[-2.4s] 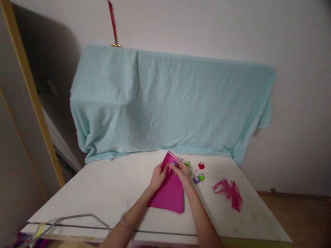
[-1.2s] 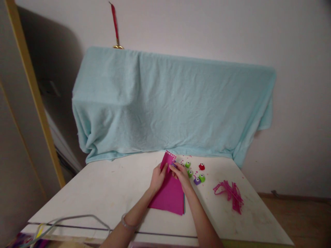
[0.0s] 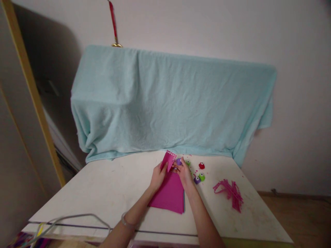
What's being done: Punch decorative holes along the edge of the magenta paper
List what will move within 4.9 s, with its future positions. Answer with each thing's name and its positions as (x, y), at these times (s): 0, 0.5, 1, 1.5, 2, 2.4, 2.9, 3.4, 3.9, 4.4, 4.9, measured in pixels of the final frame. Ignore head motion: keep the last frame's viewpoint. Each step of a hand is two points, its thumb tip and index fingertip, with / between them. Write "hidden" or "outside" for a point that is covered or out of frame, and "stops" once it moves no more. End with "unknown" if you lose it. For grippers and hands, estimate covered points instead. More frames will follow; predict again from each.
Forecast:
purple craft punch: (178, 162) (181, 161) (183, 161) (183, 162) (187, 161) (190, 160) (189, 160) (185, 161) stops
left hand: (168, 163)/(170, 168) (168, 163)/(169, 169) (169, 164)/(170, 166) (169, 165)/(171, 166) (169, 165)/(171, 168) (169, 164)/(171, 168) (170, 165)/(171, 171) (168, 164)/(169, 173) (167, 163)/(168, 171) (168, 164)/(166, 172) (169, 165)/(167, 176)
right hand: (182, 158)/(175, 162) (184, 158)/(178, 160) (186, 158)/(181, 161) (186, 158)/(182, 160) (190, 159)/(185, 159) (193, 158)/(187, 158) (192, 158)/(185, 158) (189, 158)/(182, 159) stops

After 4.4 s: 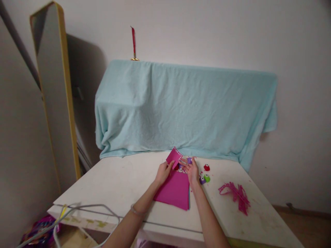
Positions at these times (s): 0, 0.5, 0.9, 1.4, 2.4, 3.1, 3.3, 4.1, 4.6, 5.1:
purple craft punch: (190, 161) (189, 160) (189, 161) (188, 161) (179, 161) (178, 163) stops
left hand: (174, 162)/(172, 171) (175, 163)/(173, 174) (176, 163)/(172, 175) (172, 161)/(174, 163) (171, 160)/(172, 165) (174, 161)/(174, 163) (174, 162)/(174, 166) (174, 163)/(174, 167) (174, 163)/(175, 165) (174, 163)/(176, 164)
right hand: (193, 158)/(187, 159) (192, 158)/(187, 159) (193, 158)/(188, 159) (191, 158)/(186, 159) (182, 161)/(180, 161) (177, 164)/(178, 163) stops

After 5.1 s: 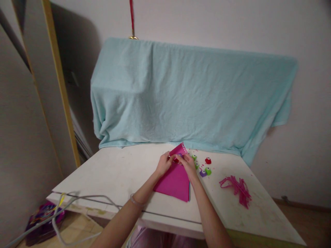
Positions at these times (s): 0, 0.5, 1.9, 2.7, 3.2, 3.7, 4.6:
purple craft punch: (180, 156) (180, 156) (182, 154) (184, 156) stops
right hand: (179, 156)/(178, 156) (179, 155)/(178, 154) (179, 155)/(178, 157) (188, 152)/(184, 156) (192, 152)/(185, 156) unknown

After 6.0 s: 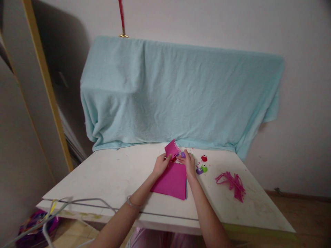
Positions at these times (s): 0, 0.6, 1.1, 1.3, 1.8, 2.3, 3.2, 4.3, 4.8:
small magenta paper square: (173, 149) (172, 149) (173, 150) (173, 150) (169, 146) (167, 145) (167, 145) (168, 147) (170, 148)

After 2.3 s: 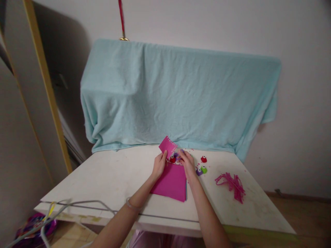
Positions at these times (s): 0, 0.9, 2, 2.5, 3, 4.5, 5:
small magenta paper square: (167, 146) (167, 146) (168, 148) (169, 149) (171, 150) (168, 146) (159, 145)
purple craft punch: (182, 152) (183, 158) (183, 159) (180, 161) stops
left hand: (166, 152)/(168, 161) (166, 153)/(168, 160) (167, 153)/(168, 159) (167, 154)/(168, 161) (169, 155)/(169, 162) (168, 152)/(168, 156) (160, 151)/(161, 155)
right hand: (181, 152)/(180, 151) (181, 156)/(183, 153) (181, 157)/(181, 157) (189, 155)/(190, 149) (190, 160)/(189, 152) (211, 175)/(209, 163) (205, 168)/(203, 161)

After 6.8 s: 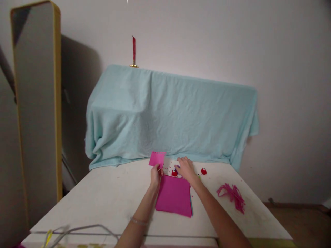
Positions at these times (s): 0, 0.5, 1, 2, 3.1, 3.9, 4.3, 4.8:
small magenta paper square: (157, 159) (158, 160) (161, 160) (169, 161) (172, 162) (174, 164) stops
left hand: (160, 165)/(161, 169) (161, 165)/(162, 170) (163, 165)/(163, 170) (172, 166)/(171, 175) (173, 167)/(172, 176) (173, 168)/(174, 169) stops

